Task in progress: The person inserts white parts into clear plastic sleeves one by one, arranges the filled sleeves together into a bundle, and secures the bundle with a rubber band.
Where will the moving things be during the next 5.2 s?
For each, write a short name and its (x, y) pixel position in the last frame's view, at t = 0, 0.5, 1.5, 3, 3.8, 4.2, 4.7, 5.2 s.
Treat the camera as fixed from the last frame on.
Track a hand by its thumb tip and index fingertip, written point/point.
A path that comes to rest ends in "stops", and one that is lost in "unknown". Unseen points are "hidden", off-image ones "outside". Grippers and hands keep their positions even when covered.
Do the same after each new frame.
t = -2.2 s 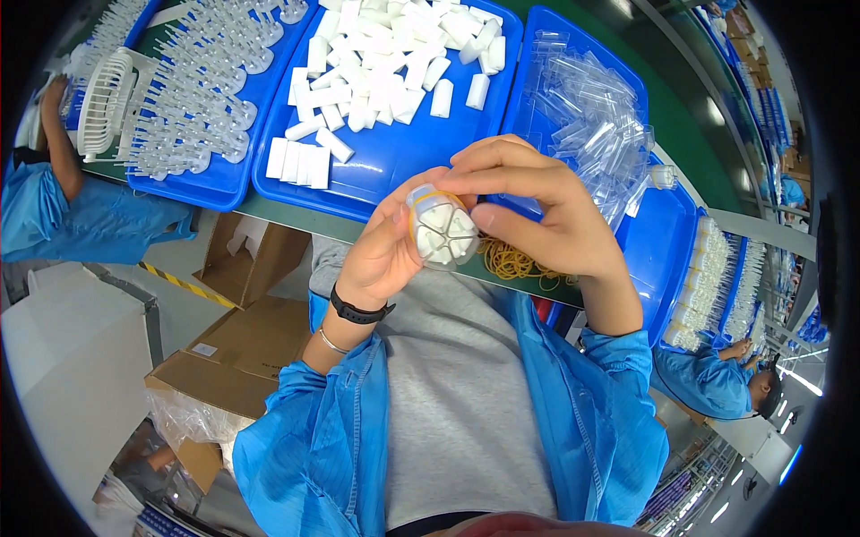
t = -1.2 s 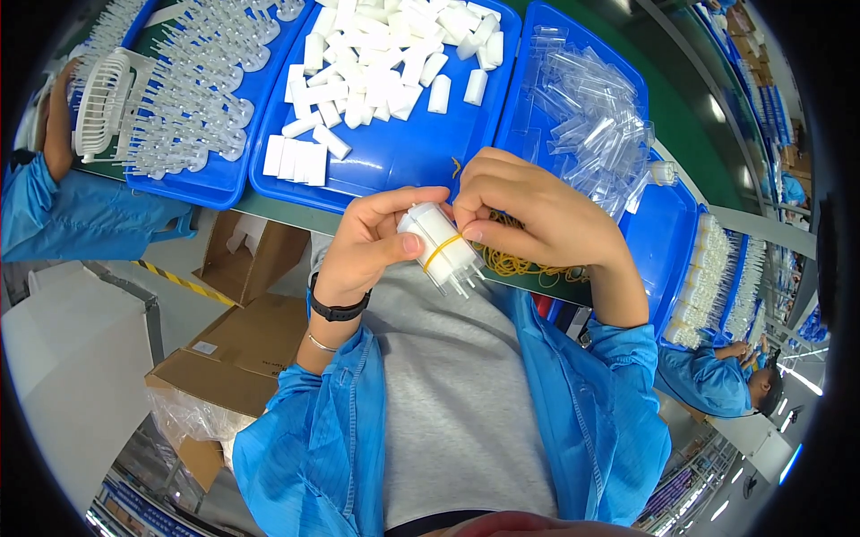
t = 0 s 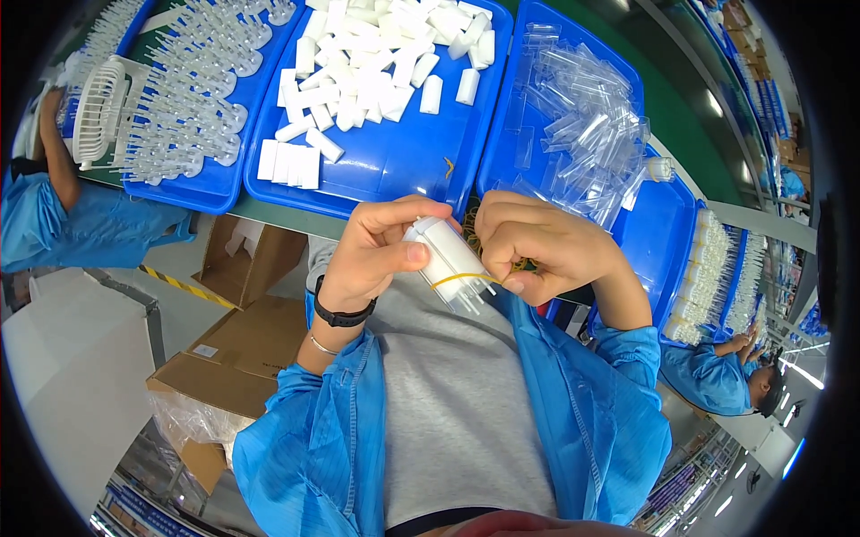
bundle of white parts in clear sleeves: (447, 262) (389, 213) (443, 216) (451, 221) (456, 237) (462, 242) (442, 227) (438, 224)
clear plastic sleeve: hidden (391, 196) (445, 202) (453, 206) (463, 223) (473, 226) (582, 207) (554, 210)
left hand: (424, 254)/(445, 211) (340, 219)/(353, 161) (439, 232)/(444, 183) (419, 210)/(420, 198) (426, 218)/(423, 209) (434, 223)/(432, 220) (409, 204)/(408, 206) (395, 202)/(396, 194)
right hand: (504, 283)/(507, 274) (541, 197)/(539, 188) (468, 216)/(473, 189) (482, 220)/(486, 201) (480, 243)/(486, 224) (488, 249)/(496, 230) (606, 238)/(608, 214) (558, 187)/(576, 171)

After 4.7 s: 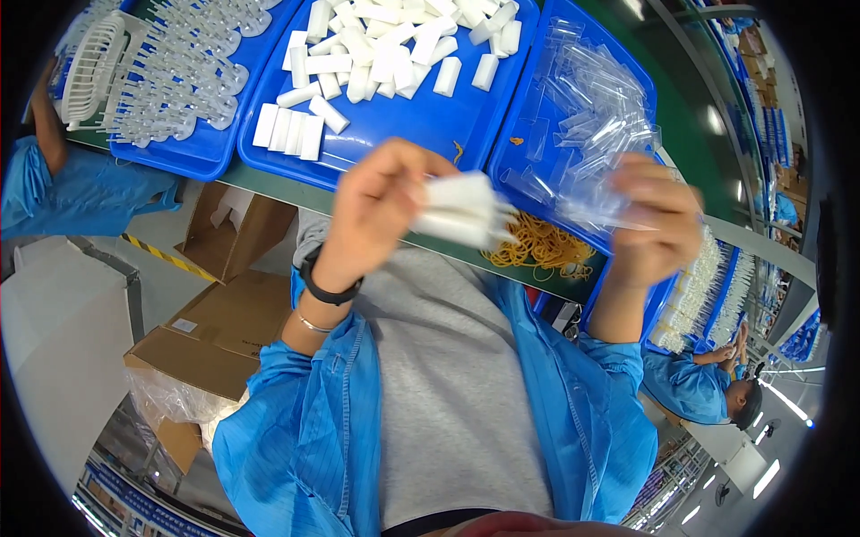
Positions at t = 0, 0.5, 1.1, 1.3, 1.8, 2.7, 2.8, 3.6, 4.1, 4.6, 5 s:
bundle of white parts in clear sleeves: (457, 211) (453, 208) (465, 209) (461, 198) (459, 193) (453, 169) (455, 171) (459, 176) (465, 198) (455, 189) (449, 186)
clear plastic sleeve: (607, 208) (580, 208) (546, 208) (555, 193) (546, 209) hidden hidden hidden (526, 231) (550, 214) (532, 206)
left hand: (424, 183)/(422, 185) (410, 179)/(411, 170) (428, 210)/(453, 164) (424, 205)/(441, 149) (426, 203)/(435, 170) (444, 219)/(424, 161) (443, 220)/(424, 160) (445, 222)/(435, 156) (436, 209)/(451, 158) (431, 192)/(446, 167) (446, 206)/(447, 168)
right hand: (628, 243)/(632, 219) (584, 184)/(605, 171) (508, 209)/(498, 175) (509, 211)/(509, 176) (505, 214)/(515, 195) (495, 188)/(506, 162) (494, 191)/(505, 166) (495, 205)/(489, 175) (514, 205)/(495, 181) (499, 216)/(495, 173) (483, 211)/(475, 170)

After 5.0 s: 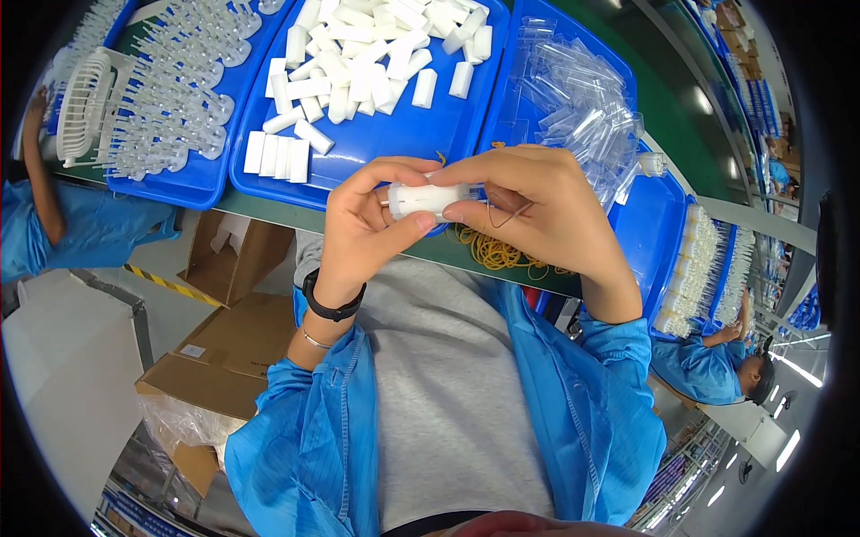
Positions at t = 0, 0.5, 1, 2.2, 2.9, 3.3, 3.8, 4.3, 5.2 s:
clear plastic sleeve: (508, 208) (514, 175) (496, 188) (470, 196) (463, 189) (457, 197) (460, 202) (445, 209) (442, 194)
left hand: (429, 216)/(425, 180) (408, 204)/(404, 169) (416, 209)/(412, 174) (428, 217)/(417, 182) (426, 208)/(413, 189) (432, 209)/(415, 191) (434, 217)/(427, 187) (437, 230)/(419, 192) (388, 206)/(409, 153)
right hand: (462, 218)/(449, 180) (513, 194)/(493, 154) (501, 206)/(492, 169) (492, 215)/(505, 188) (488, 209)/(499, 187) (482, 221)/(499, 198) (475, 227)/(499, 202) (483, 231)/(488, 199) (459, 234)/(466, 164)

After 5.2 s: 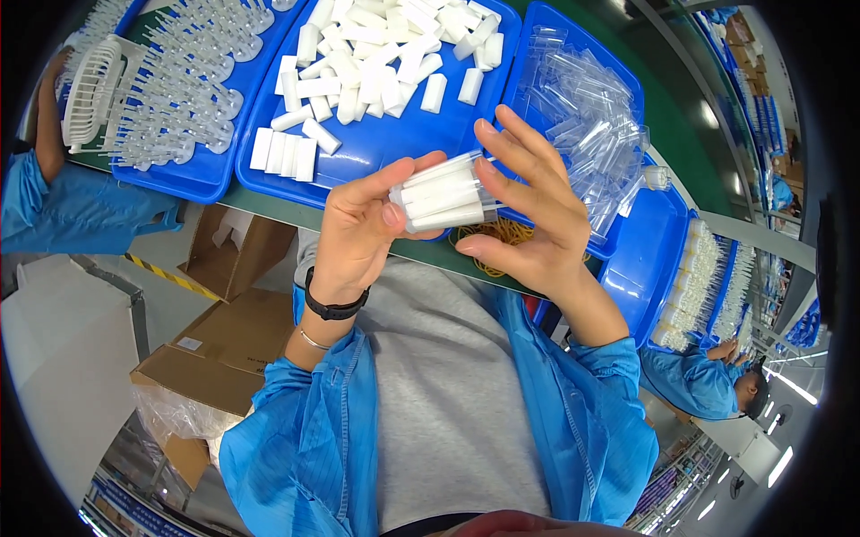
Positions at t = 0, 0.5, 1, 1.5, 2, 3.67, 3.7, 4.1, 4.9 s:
bundle of white parts in clear sleeves: (441, 196) (452, 198) (418, 173) (420, 182) (413, 217) (411, 218) (412, 217) (414, 214) (477, 200)
yellow rubber band: hidden hidden hidden hidden (551, 251) (535, 219) (536, 219) (519, 206) (525, 217)
left hand: (394, 209)/(416, 157) (397, 211)/(427, 160) (391, 193)/(395, 146) (365, 183)/(402, 139) (352, 198)/(419, 148) (349, 202)/(412, 155) (353, 203)/(413, 154) (357, 201)/(417, 154) (429, 186)/(473, 155)
right hand: (463, 240)/(473, 171) (469, 226)/(483, 163) (528, 240)/(536, 208) (517, 266)/(526, 253) (532, 254)/(538, 253) (540, 215)/(538, 195) (539, 214)/(536, 192) (531, 218)/(524, 182) (525, 221)/(519, 193)

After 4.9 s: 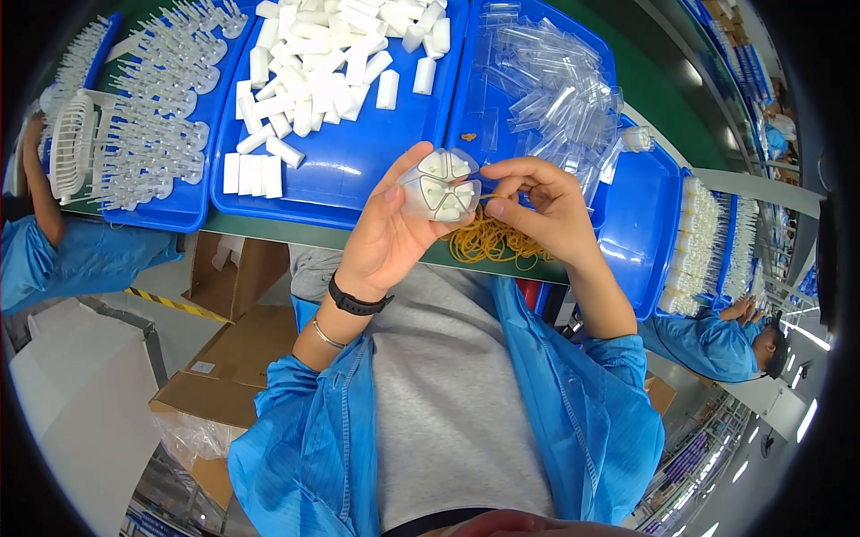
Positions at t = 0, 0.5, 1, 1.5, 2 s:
bundle of white parts in clear sleeves: (439, 188) (467, 207) (452, 208) (429, 185) (411, 214)
yellow rubber band: (494, 199) (543, 151) (508, 200) (425, 191) (455, 210)
left hand: (386, 182)/(430, 143) (440, 206)/(459, 166) (417, 205)/(440, 166) (385, 186)/(414, 156) (340, 226)/(402, 177)
right hand: (495, 202)/(485, 174) (569, 153)/(563, 145) (481, 243)/(480, 191) (466, 220)/(490, 177) (533, 218)/(498, 169)

